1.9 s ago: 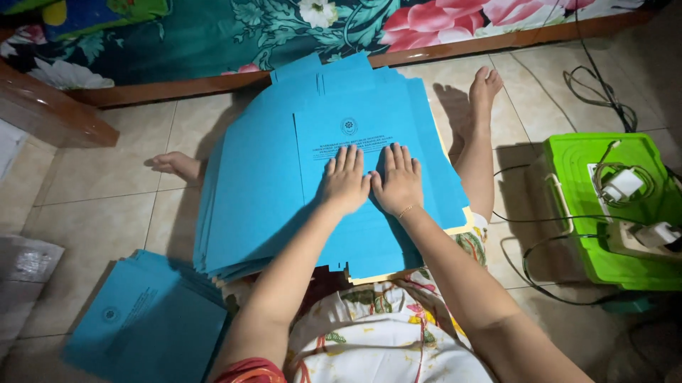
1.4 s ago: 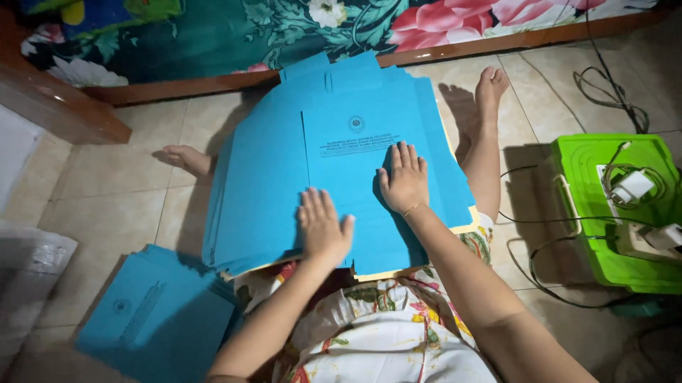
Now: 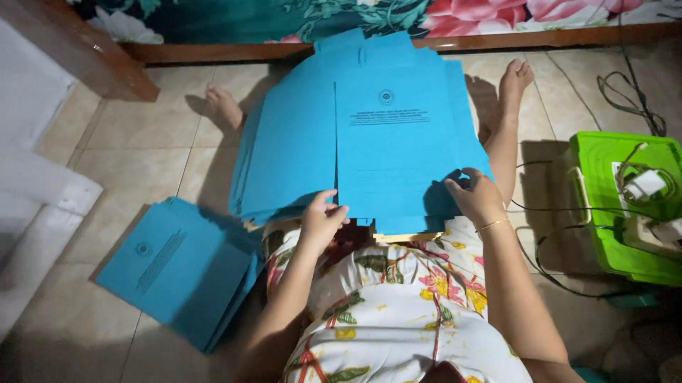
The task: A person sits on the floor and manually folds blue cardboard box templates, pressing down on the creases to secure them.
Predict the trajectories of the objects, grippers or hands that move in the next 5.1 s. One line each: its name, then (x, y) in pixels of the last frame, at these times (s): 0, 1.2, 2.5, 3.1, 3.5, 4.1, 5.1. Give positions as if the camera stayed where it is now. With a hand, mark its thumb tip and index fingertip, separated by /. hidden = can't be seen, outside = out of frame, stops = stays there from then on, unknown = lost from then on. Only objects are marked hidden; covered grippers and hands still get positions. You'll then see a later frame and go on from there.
blue cardboard folder template: (394, 149) (174, 276) (175, 257) stops
blue cardboard folder template: (293, 144) (293, 144) (361, 137) (356, 133) (351, 129) (351, 135) (351, 136)
left hand: (345, 210)/(335, 194) (195, 344)/(181, 343) (378, 212)/(378, 180) (397, 182)/(392, 154) (398, 179)/(390, 149) stops
right hand: (446, 183)/(464, 172) (233, 284)/(229, 262) (444, 205)/(442, 189) (466, 149)/(472, 145) (450, 89)/(474, 64) (428, 102)/(437, 109) (405, 80)/(414, 78)

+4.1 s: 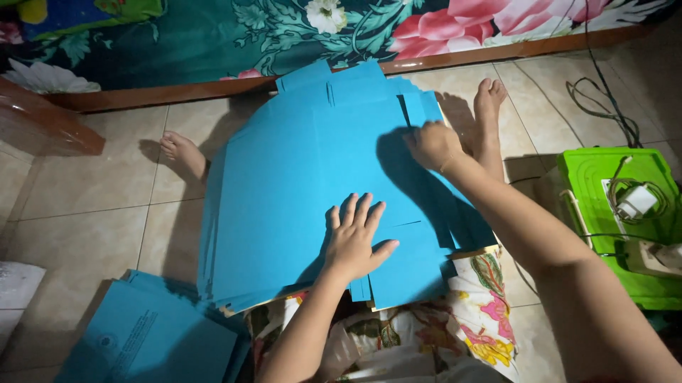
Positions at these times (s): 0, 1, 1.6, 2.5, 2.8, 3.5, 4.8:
blue cardboard folder template: (330, 186) (331, 188) (335, 187) (327, 186) (332, 187) (372, 187) (384, 199)
left hand: (397, 240)/(382, 204) (397, 239)/(382, 203) (333, 247)/(306, 228) (239, 267)/(215, 275) (217, 270)/(198, 275) (359, 227)/(349, 204) (392, 237)/(370, 201)
right hand: (408, 138)/(419, 142) (379, 117)/(388, 112) (379, 147)/(393, 130) (377, 150)/(393, 132) (378, 153)/(394, 134) (389, 148)/(405, 129) (387, 135)/(408, 116)

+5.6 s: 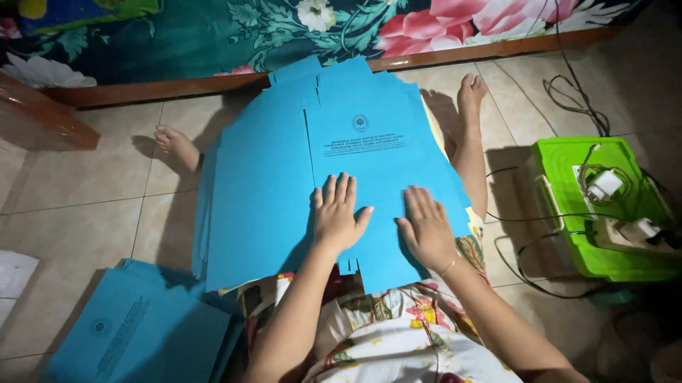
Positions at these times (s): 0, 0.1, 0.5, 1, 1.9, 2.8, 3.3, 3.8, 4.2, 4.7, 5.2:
left hand: (371, 207)/(352, 179) (371, 207)/(353, 180) (373, 209)/(355, 181) (373, 195)/(351, 170) (357, 131)/(345, 109) (359, 172)/(338, 150) (353, 124)/(339, 104) (380, 215)/(365, 186) (362, 203)/(345, 176) (358, 127)/(346, 107) (384, 242)/(381, 207)
right hand: (396, 220)/(401, 190) (400, 232)/(411, 200) (376, 159)/(386, 133) (376, 135)/(389, 117) (375, 138)/(388, 122) stops

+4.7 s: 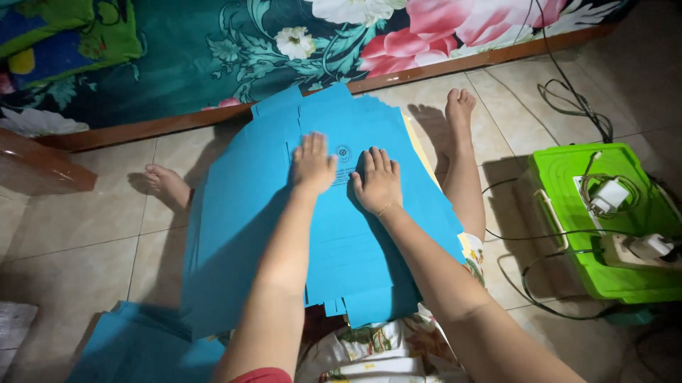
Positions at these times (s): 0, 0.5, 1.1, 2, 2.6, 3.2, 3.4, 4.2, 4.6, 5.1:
blue cardboard folder template: (355, 218) (354, 215) (355, 219) (360, 208) (362, 204) (243, 246) (177, 313) outside outside outside
blue cardboard folder template: (245, 221) (245, 221) (245, 221) (245, 221) (245, 221) (245, 221) (245, 221) (245, 221) (304, 217) (311, 209)
left hand: (337, 157)/(324, 137) (368, 283)/(363, 244) (332, 161)/(307, 145) (351, 247)/(325, 223) (323, 287)/(297, 269) (221, 378)/(199, 365) outside outside (319, 359)/(312, 312) (342, 303)/(329, 280)
right hand: (354, 172)/(368, 153) (353, 173)/(368, 154) (353, 176)/(367, 156) (367, 234)/(374, 202) (431, 270)/(444, 245) (316, 296)/(307, 265) (238, 334)/(221, 316) outside (401, 315)/(383, 291) (400, 309)/(402, 279)

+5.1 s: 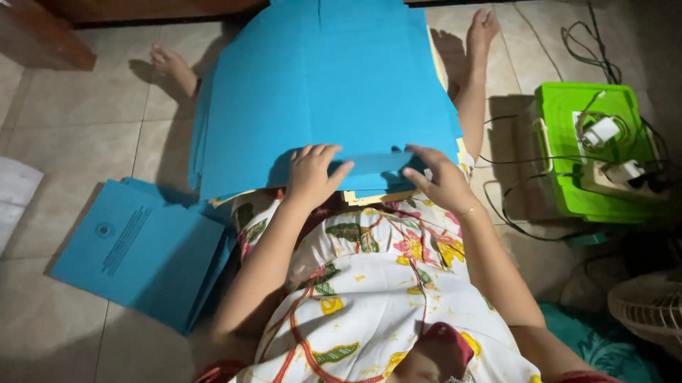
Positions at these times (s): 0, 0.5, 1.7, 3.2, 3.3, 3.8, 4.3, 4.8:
blue cardboard folder template: (325, 101) (318, 101) (312, 118) (316, 112) (316, 110) (339, 102) (370, 120) (369, 127)
left hand: (351, 166)/(341, 149) (352, 159)/(364, 137) (389, 140)/(378, 110) (224, 158)/(202, 172) (219, 159)/(196, 170) (274, 87)/(304, 59) (371, 87)/(348, 67) (366, 89)/(344, 67)
right hand: (403, 175)/(409, 152) (432, 127)/(440, 109) (376, 26)/(374, 18) (358, 54)/(379, 36) (358, 54)/(379, 35) (361, 56)/(379, 35) (430, 39)/(430, 36) (383, 48)/(393, 37)

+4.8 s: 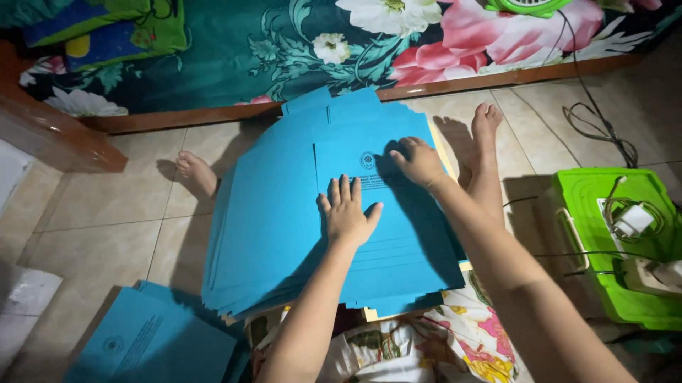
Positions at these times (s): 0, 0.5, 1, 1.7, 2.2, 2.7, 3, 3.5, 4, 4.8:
left hand: (379, 203)/(356, 180) (370, 198)/(356, 179) (371, 200)/(357, 179) (373, 203)/(358, 181) (353, 161)/(325, 146) (377, 180)/(357, 157) (399, 271)/(388, 236) (380, 246)/(368, 215) (358, 159)/(339, 140) (381, 276)/(365, 239)
right hand: (392, 154)/(401, 141) (383, 154)/(397, 136) (406, 263)/(411, 231) (392, 158)/(403, 138) (386, 161)/(398, 146) stops

